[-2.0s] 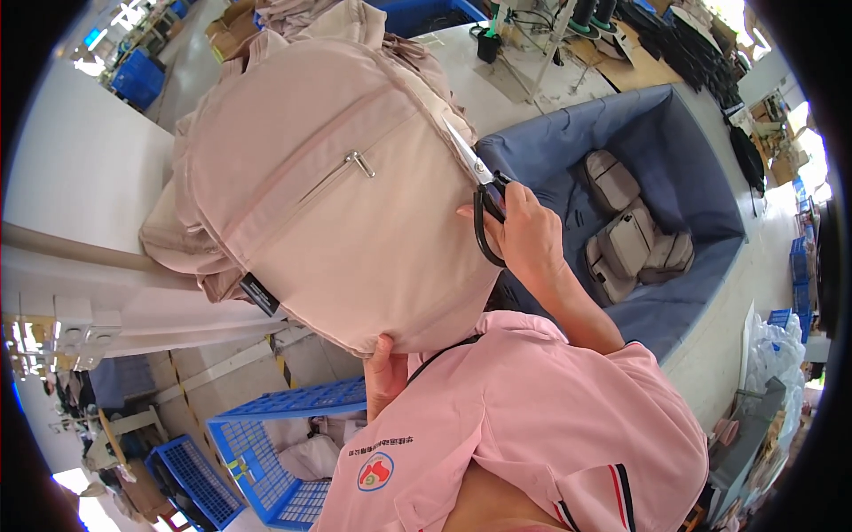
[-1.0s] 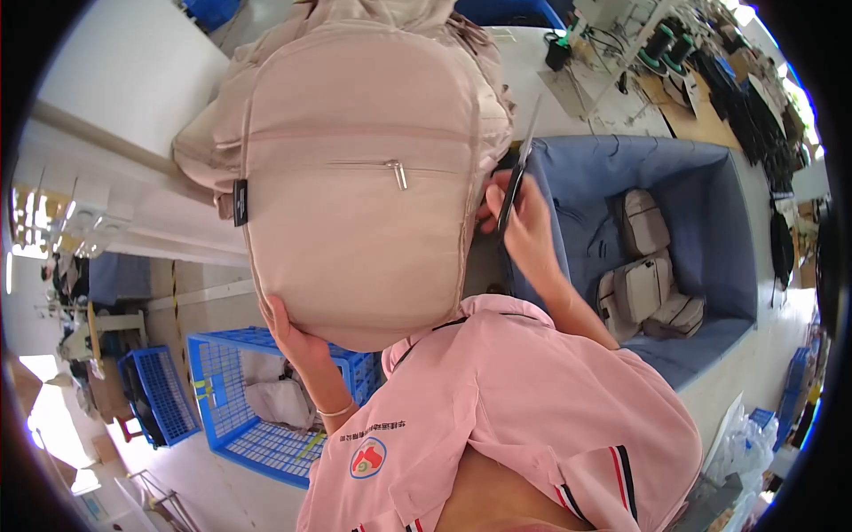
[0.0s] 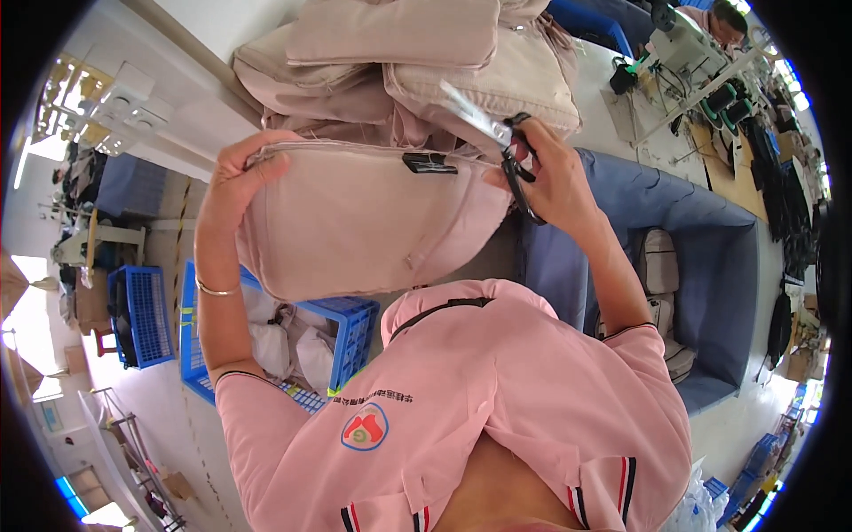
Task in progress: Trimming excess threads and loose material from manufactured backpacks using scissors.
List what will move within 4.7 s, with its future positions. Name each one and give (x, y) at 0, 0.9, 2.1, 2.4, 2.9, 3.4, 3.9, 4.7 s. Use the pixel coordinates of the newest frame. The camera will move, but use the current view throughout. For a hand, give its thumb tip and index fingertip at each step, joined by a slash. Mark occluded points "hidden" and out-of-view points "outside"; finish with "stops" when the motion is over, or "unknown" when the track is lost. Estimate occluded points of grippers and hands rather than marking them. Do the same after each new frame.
black-handled scissors: (506, 144) (474, 195) (424, 250) (450, 241) (520, 253) (564, 226) (558, 194) (542, 207)
beige-pink backpack: (366, 215) (367, 225) (210, 385) (324, 332) stops
beige-pink backpack: (393, 32) (393, 32) (393, 32) (393, 32) (408, 30) outside (424, 138) (424, 142)
left hand: (289, 161)/(297, 143) (273, 178)/(286, 160) (228, 440)/(222, 445) (273, 319)/(275, 317) (373, 58)/(401, 11) (178, 17)/(185, 14) (422, 254)/(439, 241) (428, 253)/(454, 244)
right hand: (494, 174)/(516, 141) (477, 221)/(505, 184) (415, 272)/(438, 246) (442, 265)/(471, 248) (510, 266)/(535, 265) (546, 241)/(554, 244) (533, 204)/(533, 203) (513, 233)/(551, 233)

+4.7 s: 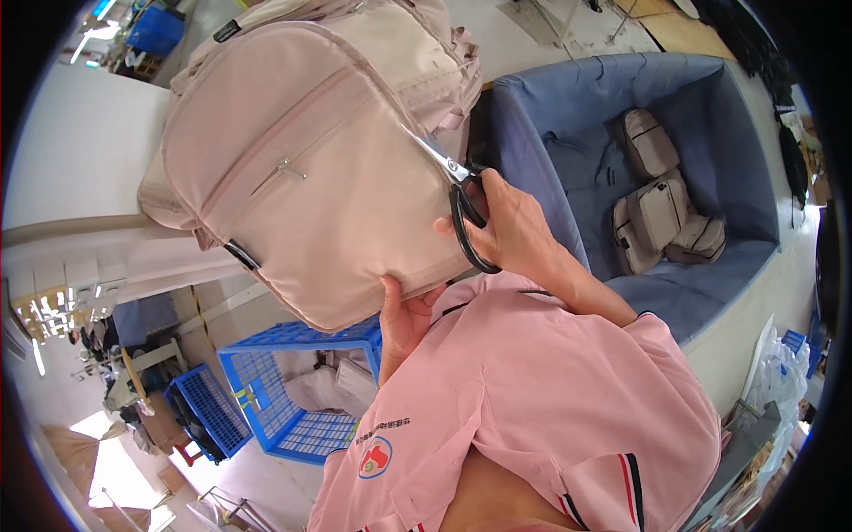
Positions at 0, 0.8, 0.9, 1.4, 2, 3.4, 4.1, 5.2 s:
black-handled scissors: (459, 182) (463, 179) (458, 170) (487, 140) (453, 113) (443, 191) (439, 176) (442, 147)
beige-pink backpack: (319, 180) (320, 178) (321, 180) (306, 201) (299, 228) (326, 193) stops
left hand: (378, 278)/(404, 252) (385, 279)/(408, 254) (388, 279)/(412, 256) (312, 322)/(305, 301) (282, 330)/(285, 306) (346, 306)/(361, 283) (350, 301)/(370, 279) (354, 301)/(372, 279)
right hand: (437, 229)/(486, 201) (438, 222)/(487, 198) (433, 216)/(484, 198) (467, 154)/(473, 162) (421, 149)/(434, 130) (415, 235)/(463, 218) (406, 220)/(456, 199) (416, 186)/(456, 179)

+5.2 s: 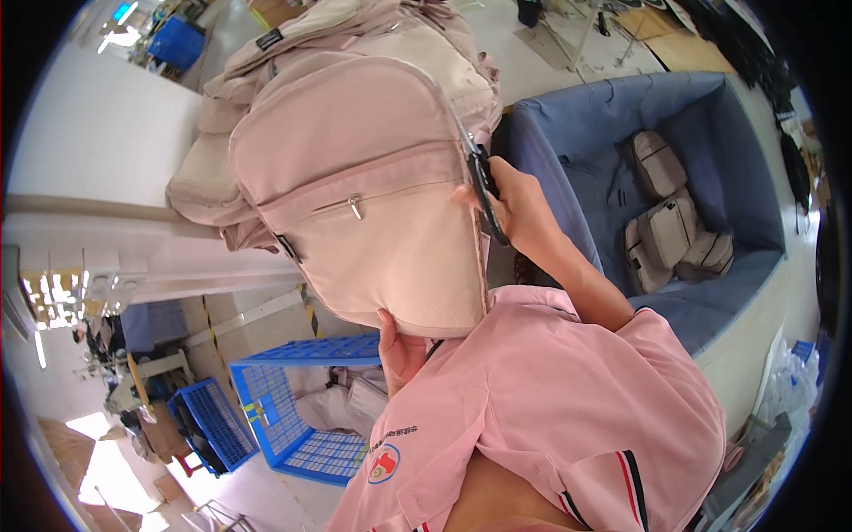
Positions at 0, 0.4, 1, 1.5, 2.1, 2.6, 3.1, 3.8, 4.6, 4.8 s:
black-handled scissors: (475, 160) (516, 168) (430, 176) (398, 182) (393, 194) (353, 216) (366, 235) (451, 221) (582, 184) (581, 146)
beige-pink backpack: (362, 202) (335, 245) (317, 267) (317, 272) (316, 284) (285, 329) (281, 392) (323, 401) stops
beige-pink backpack: (306, 29) (306, 29) (306, 29) (306, 29) (306, 29) (306, 29) (306, 29) (306, 29) outside (308, 58)
left hand: (380, 312)/(397, 291) (261, 358)/(261, 335) (215, 305)/(224, 293) (219, 306)/(229, 291) (219, 320)/(225, 303) (224, 338)/(235, 321) (258, 462)/(255, 449) (240, 263)/(245, 257) (222, 51)/(222, 23) (208, 186)/(218, 130)
right hand: (452, 194)/(487, 190) (492, 190)/(499, 183) (443, 221)/(443, 159) (414, 218)/(419, 152) (408, 234)/(425, 179) (364, 262)/(379, 209) (367, 257)/(377, 244) (451, 256)/(477, 229) (567, 196)/(573, 202) (575, 160)/(559, 171)

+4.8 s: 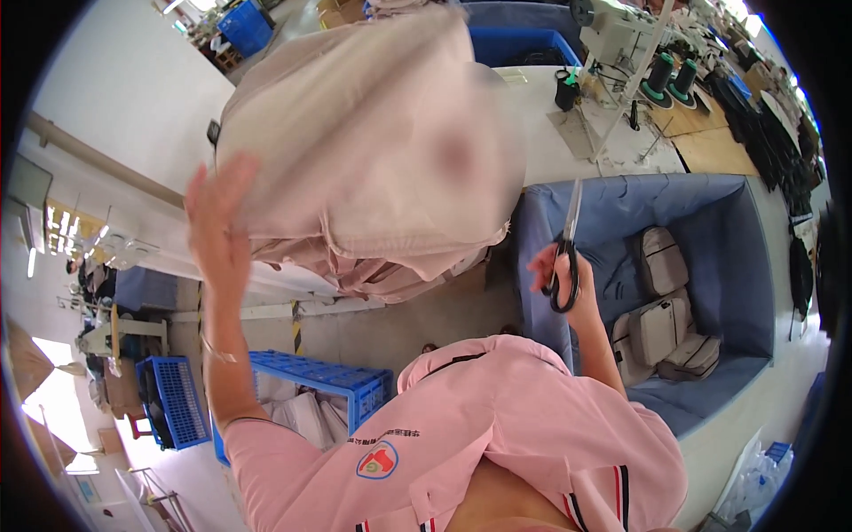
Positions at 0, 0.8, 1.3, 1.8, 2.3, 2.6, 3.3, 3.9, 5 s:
black-handled scissors: (567, 243) (532, 195) (489, 83) (472, 79) (432, 112) (459, 141) (448, 187) (443, 184) (477, 147)
beige-pink backpack: (339, 120) (367, 186) (228, 205) (337, 202) (332, 204) (338, 203) (335, 205) (334, 203) (264, 240)
left hand: (235, 207)/(252, 166) (345, 283)/(353, 265) (204, 371)/(197, 324) (335, 309)/(333, 294) (341, 308)/(345, 292) (342, 307)/(348, 291) (345, 309)/(347, 291) (346, 311)/(348, 291) (196, 351)/(176, 333)
right hand: (556, 256)/(542, 262) (499, 197)/(504, 193) (458, 113)/(473, 99) (463, 100)/(482, 96) (411, 139)/(421, 134) (439, 172)/(459, 164) (429, 222)/(481, 199) (428, 215)/(475, 215) (467, 153)/(464, 166)

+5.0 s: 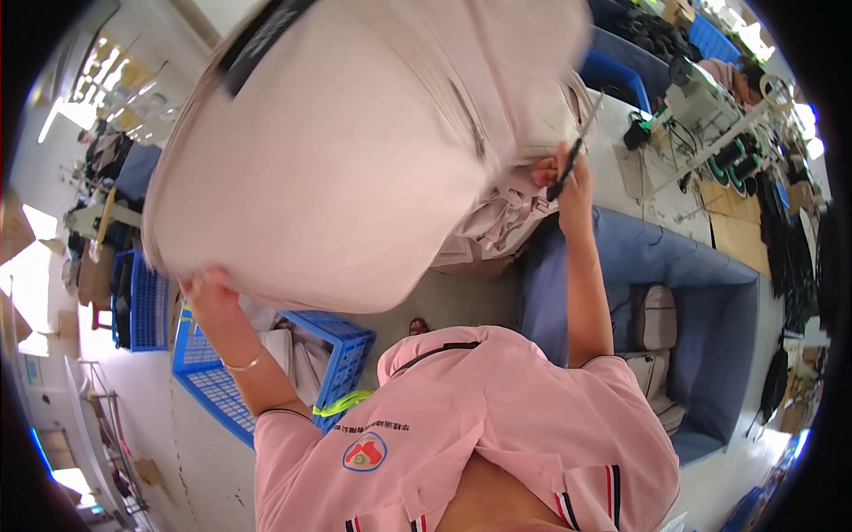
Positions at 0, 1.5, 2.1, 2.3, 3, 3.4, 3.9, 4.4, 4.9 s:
black-handled scissors: (575, 150) (460, 237) (428, 236) (418, 241) (416, 246) (416, 260) (538, 256) (620, 189) (565, 206)
beige-pink backpack: (353, 146) (330, 249) (312, 255) (304, 257) (245, 309) (193, 345) (263, 336) stops
beige-pink backpack: (552, 122) (552, 122) (552, 122) (552, 122) (552, 122) (552, 122) (552, 122) (511, 104) (463, 191)
left hand: (216, 243)/(196, 217) (209, 202)/(239, 168) (196, 218)/(222, 186) (192, 224)/(218, 192) (177, 322)/(180, 313) (191, 384)/(194, 389) (422, 157)/(410, 133) (437, 80)/(399, 40) (370, 263)/(363, 246)
right hand: (566, 151)/(555, 162) (457, 266)/(487, 225) (427, 265)/(456, 223) (417, 271)/(443, 233) (413, 266)/(427, 254) (410, 285)/(429, 265) (519, 275)/(541, 265) (611, 191)/(594, 188) (544, 217)/(546, 204)

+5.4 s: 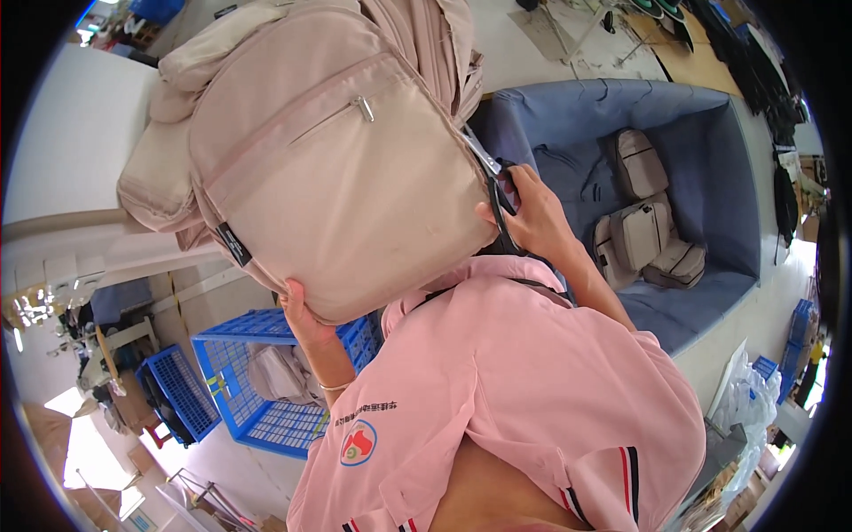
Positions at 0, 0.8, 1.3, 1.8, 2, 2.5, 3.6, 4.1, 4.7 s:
black-handled scissors: (493, 176) (489, 151) (474, 134) (437, 123) (370, 90) (338, 86) (384, 171) (387, 213) (390, 224)
beige-pink backpack: (339, 166) (340, 167) (312, 180) (270, 198) (267, 229) (292, 193) (308, 253) (310, 268) (314, 270)
left hand: (288, 282)/(290, 257) (284, 290)/(285, 258) (241, 285)/(240, 267) (190, 298)/(185, 274) (182, 303)/(177, 272) (193, 192)/(177, 175) (215, 282)/(210, 275) (232, 295)/(230, 291) (229, 310)/(227, 308)
right hand: (477, 207)/(507, 185) (471, 180)/(504, 183) (450, 155)/(453, 163) (393, 140)/(407, 109) (332, 116)/(329, 65) (334, 128)/(343, 92) (393, 206)/(397, 162) (414, 241)/(408, 186) (414, 258)/(428, 197)

